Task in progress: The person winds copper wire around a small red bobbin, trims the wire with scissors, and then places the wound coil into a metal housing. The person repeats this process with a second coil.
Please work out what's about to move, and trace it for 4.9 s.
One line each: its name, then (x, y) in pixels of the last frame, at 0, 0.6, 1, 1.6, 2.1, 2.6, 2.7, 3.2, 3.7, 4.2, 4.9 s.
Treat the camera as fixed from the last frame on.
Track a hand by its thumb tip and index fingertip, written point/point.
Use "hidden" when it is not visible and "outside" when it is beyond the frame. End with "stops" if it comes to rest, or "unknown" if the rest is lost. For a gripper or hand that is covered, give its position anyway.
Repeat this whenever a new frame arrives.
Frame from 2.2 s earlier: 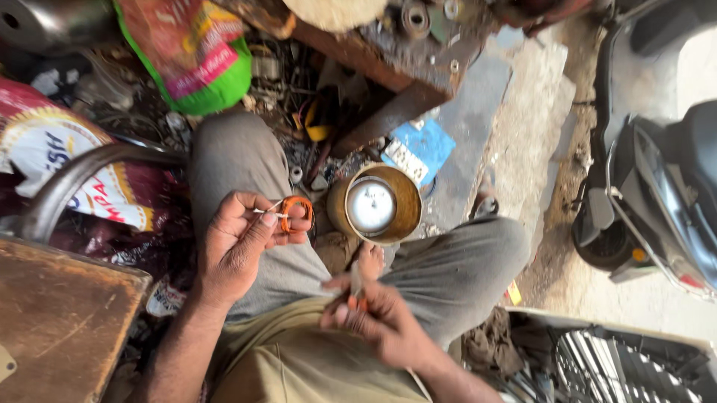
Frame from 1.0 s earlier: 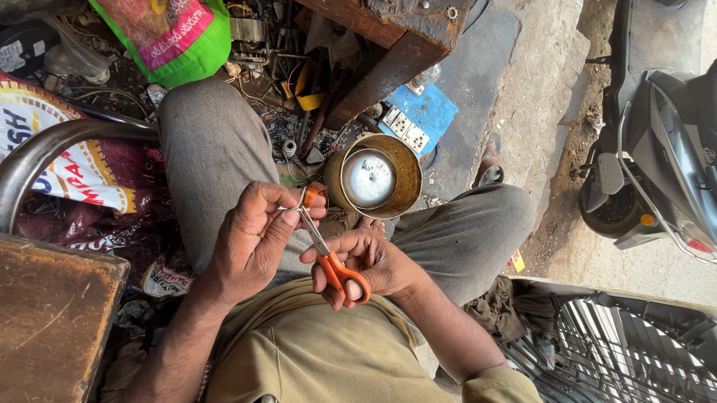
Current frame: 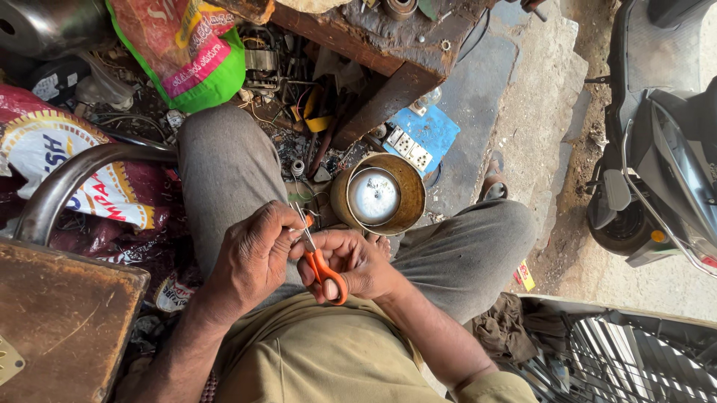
orange-handled scissors: (317, 261) (321, 259) (307, 303) (285, 293) stops
copper wire coil: (307, 221) (260, 207) (230, 198) (272, 239) (300, 277) (311, 275) (308, 276) (301, 267) (306, 270) (301, 278) (320, 267)
left hand: (296, 229)/(297, 222) (304, 240)/(302, 239) (220, 210)/(198, 175) (248, 253)/(244, 212) (286, 293)/(299, 247) (288, 270)/(296, 258) (294, 278)/(301, 254) (289, 277)/(282, 251) (287, 305)/(287, 278) (287, 311)/(287, 290) (317, 290)/(310, 273)
right hand: (329, 294)/(295, 255) (330, 292)/(299, 256) (324, 325)/(296, 292) (318, 256)/(331, 215) (314, 291)/(294, 236) (330, 283)/(320, 263) (324, 282)/(319, 264) (328, 273)/(310, 239) (321, 323)/(313, 277) (319, 318)/(320, 285) (330, 284)/(322, 272)

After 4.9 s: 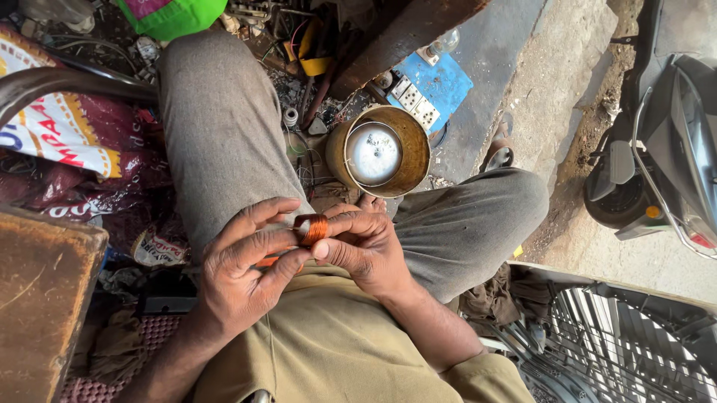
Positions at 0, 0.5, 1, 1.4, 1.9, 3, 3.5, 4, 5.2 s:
copper wire coil: (311, 229) (312, 222) (316, 215) (303, 226) (350, 252) hidden hidden hidden (323, 222)
left hand: (307, 254)/(300, 235) (304, 251)/(303, 237) (294, 245)/(290, 233) (294, 247)/(291, 187) (296, 251)/(303, 241) unknown
right hand: (321, 248)/(314, 234) (335, 234)/(321, 225) (337, 230)/(320, 222) (323, 228)/(317, 226) (369, 243)/(357, 244) (647, 391)/outside (663, 382)/outside (596, 358)/(559, 371) (350, 222)/(337, 220)

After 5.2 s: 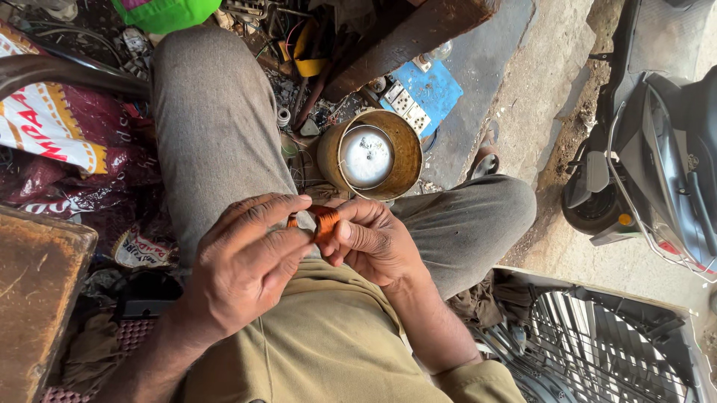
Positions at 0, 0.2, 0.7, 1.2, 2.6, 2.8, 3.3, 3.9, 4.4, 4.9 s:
copper wire coil: (319, 224) (313, 222) (311, 217) (277, 241) outside (232, 359) (290, 295) (362, 308) (371, 309) (380, 311)
square metal stator housing: outside outside outside outside outside (251, 243) (416, 289) (396, 308) stops
left hand: (308, 252)/(299, 237) (306, 251)/(297, 231) (299, 245)/(292, 237) (261, 293)/(233, 264) outside (229, 358)/(251, 323) (283, 292)/(300, 268) (349, 299)/(358, 283) (352, 300)/(348, 303) (366, 306)/(352, 307)
right hand: (346, 224)/(332, 222) (347, 221)/(333, 211) (346, 213)/(326, 208) (317, 220)/(299, 207) (193, 274)/(164, 216) (274, 255)/(254, 186) (404, 285)/(403, 248) (384, 302)/(388, 264) (388, 302)/(395, 262) (397, 311)/(385, 268)

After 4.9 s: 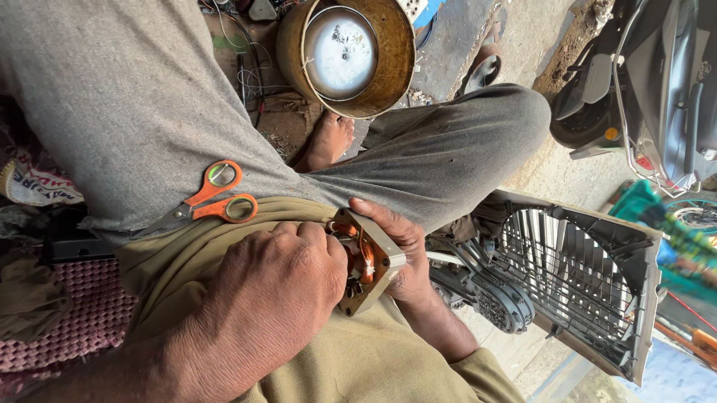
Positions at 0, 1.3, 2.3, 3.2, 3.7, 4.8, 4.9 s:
square metal stator housing: (365, 261) (365, 264) (370, 246) (368, 268) (369, 268) (367, 262) (367, 262)
left hand: (332, 258)/(316, 258) (327, 292)/(328, 273) (324, 266)/(307, 262) (312, 294)/(309, 296) (328, 308)/(346, 256) (328, 297)/(324, 267) (326, 295)/(322, 266)
right hand: (370, 259)/(357, 206) (378, 263)/(344, 211) (366, 239)/(360, 195) (355, 270)/(348, 214) (370, 267)/(355, 208) (392, 261)/(364, 209) (393, 262)/(364, 211)

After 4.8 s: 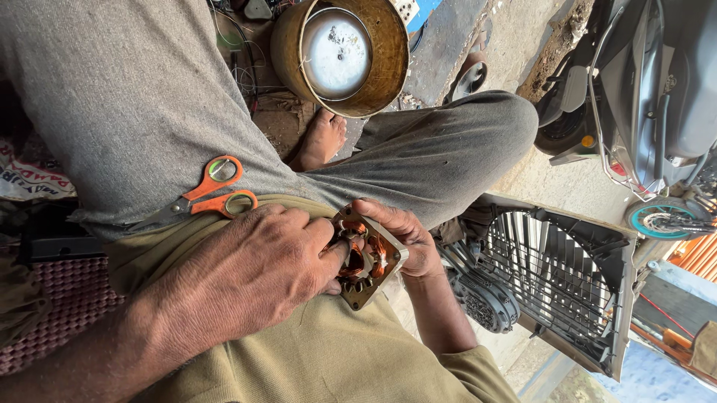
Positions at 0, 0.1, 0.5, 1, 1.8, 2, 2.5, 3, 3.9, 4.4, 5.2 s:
copper wire coil: (351, 266) (351, 266) (343, 267) (331, 267) (322, 227) (322, 216) (327, 208) (327, 214) (321, 268) (333, 282) (346, 282)
square metal stator housing: (367, 256) (368, 256) (363, 260) (345, 264) (346, 221) (343, 211) (344, 202) (347, 206) (345, 268) (348, 276) (353, 276)
left hand: (330, 290)/(326, 260) (328, 288)/(324, 260) (325, 289)/(330, 258) (291, 284)/(316, 267) (234, 297)/(242, 219) (154, 270)/(136, 185) unknown
right hand: (389, 257)/(361, 207) (391, 257)/(362, 208) (364, 256)/(354, 212) (383, 273)/(330, 215) (356, 219)/(341, 177) (353, 213)/(342, 173) (354, 205)/(344, 166) (357, 206)/(349, 170) (353, 259)/(348, 219) (347, 269)/(339, 222) (354, 272)/(340, 221)

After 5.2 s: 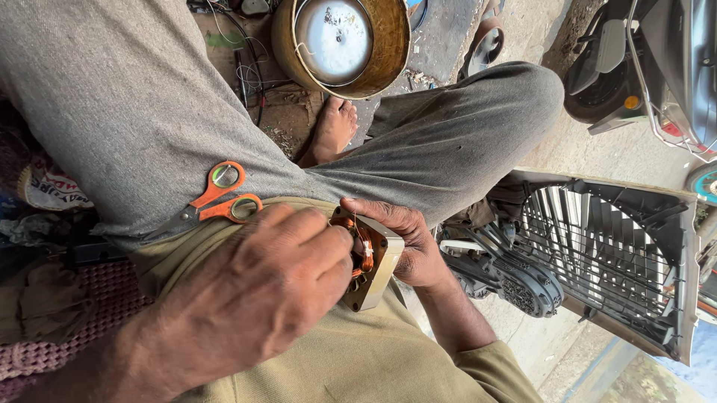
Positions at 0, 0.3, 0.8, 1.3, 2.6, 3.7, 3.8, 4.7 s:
copper wire coil: (356, 263) (353, 263) (349, 262) (354, 263) (347, 265) (347, 265) stops
left hand: (328, 281)/(323, 275) (343, 270)/(331, 265) (301, 279)/(301, 272) (316, 280)/(328, 254) (297, 304)/(295, 289) (299, 301)/(298, 290) (292, 300)/(291, 286) (333, 253)/(352, 232)
right hand: (368, 254)/(350, 204) (368, 254)/(347, 202) (363, 249)/(347, 200) (363, 245)/(350, 202) (379, 263)/(355, 209) (374, 268)/(352, 211) (362, 259)/(350, 207) (371, 253)/(344, 203)

